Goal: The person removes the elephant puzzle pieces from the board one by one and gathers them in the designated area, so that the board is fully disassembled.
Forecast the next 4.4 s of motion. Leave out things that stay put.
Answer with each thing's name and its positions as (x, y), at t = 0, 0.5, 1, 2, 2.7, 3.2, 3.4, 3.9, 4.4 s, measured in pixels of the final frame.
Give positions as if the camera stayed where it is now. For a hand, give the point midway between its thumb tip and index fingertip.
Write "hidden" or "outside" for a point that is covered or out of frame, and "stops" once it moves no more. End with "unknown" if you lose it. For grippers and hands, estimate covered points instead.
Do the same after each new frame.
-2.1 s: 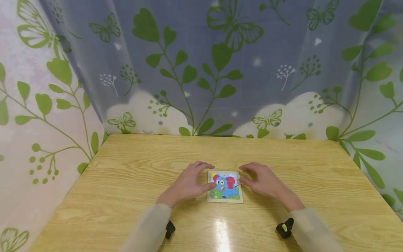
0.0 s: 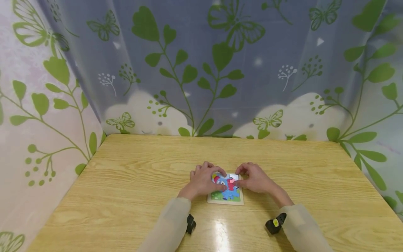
white and red puzzle corner piece: (234, 178) (233, 178) (238, 178) (261, 171) (262, 170) (263, 170) (263, 171) hidden hidden
right hand: (234, 176) (235, 173) (240, 172) (260, 166) (261, 165) (262, 166) (262, 166) (254, 170) (253, 171)

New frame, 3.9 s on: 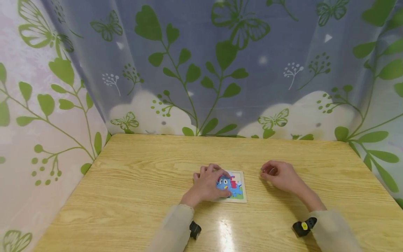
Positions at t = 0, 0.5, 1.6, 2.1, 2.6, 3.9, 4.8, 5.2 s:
right hand: (258, 171) (257, 171) (238, 180) stops

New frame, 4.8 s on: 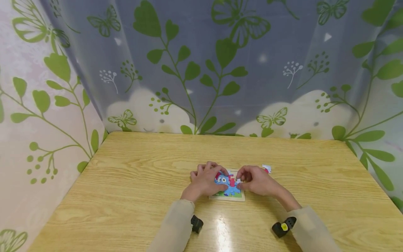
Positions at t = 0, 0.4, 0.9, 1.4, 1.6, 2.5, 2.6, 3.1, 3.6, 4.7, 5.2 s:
red, white and blue puzzle edge piece: (236, 183) (236, 183) (236, 182) (235, 182) (236, 180) (263, 176) (266, 176) (278, 173) stops
left hand: (226, 177) (227, 178) (229, 181) (229, 181) (229, 181) (224, 185) stops
right hand: (236, 180) (237, 179) (236, 178) (236, 177) (237, 176) (264, 172) (267, 172) (277, 169) (278, 166) (272, 168) (264, 172)

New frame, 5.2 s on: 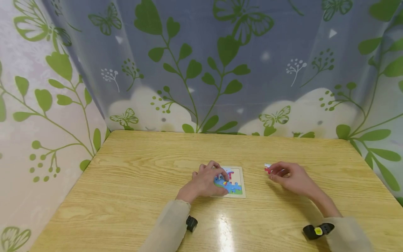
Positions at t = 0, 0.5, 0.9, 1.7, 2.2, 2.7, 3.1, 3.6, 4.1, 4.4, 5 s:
right hand: (266, 171) (254, 174) (247, 176) (238, 181) stops

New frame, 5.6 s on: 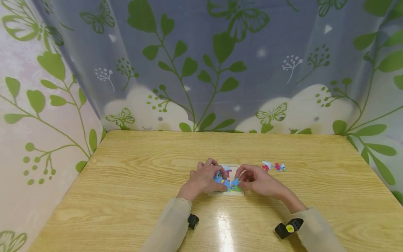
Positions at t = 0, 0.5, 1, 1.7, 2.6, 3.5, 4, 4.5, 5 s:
blue and green puzzle corner piece: (236, 185) (240, 184) (252, 180) (268, 178) (286, 173) (293, 167) stops
left hand: (225, 181) (225, 181) (225, 181) (225, 181) (224, 182) (224, 181) (224, 181) (221, 172) (219, 168)
right hand: (236, 178) (240, 177) (251, 173) (266, 170) (283, 167) (288, 161) (288, 161) (275, 161) (257, 161)

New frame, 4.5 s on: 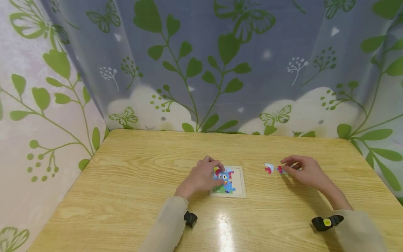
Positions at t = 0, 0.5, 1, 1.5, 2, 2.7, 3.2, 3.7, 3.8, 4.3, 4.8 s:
right hand: (278, 163) (260, 163) (243, 162) (235, 163) (230, 168) stops

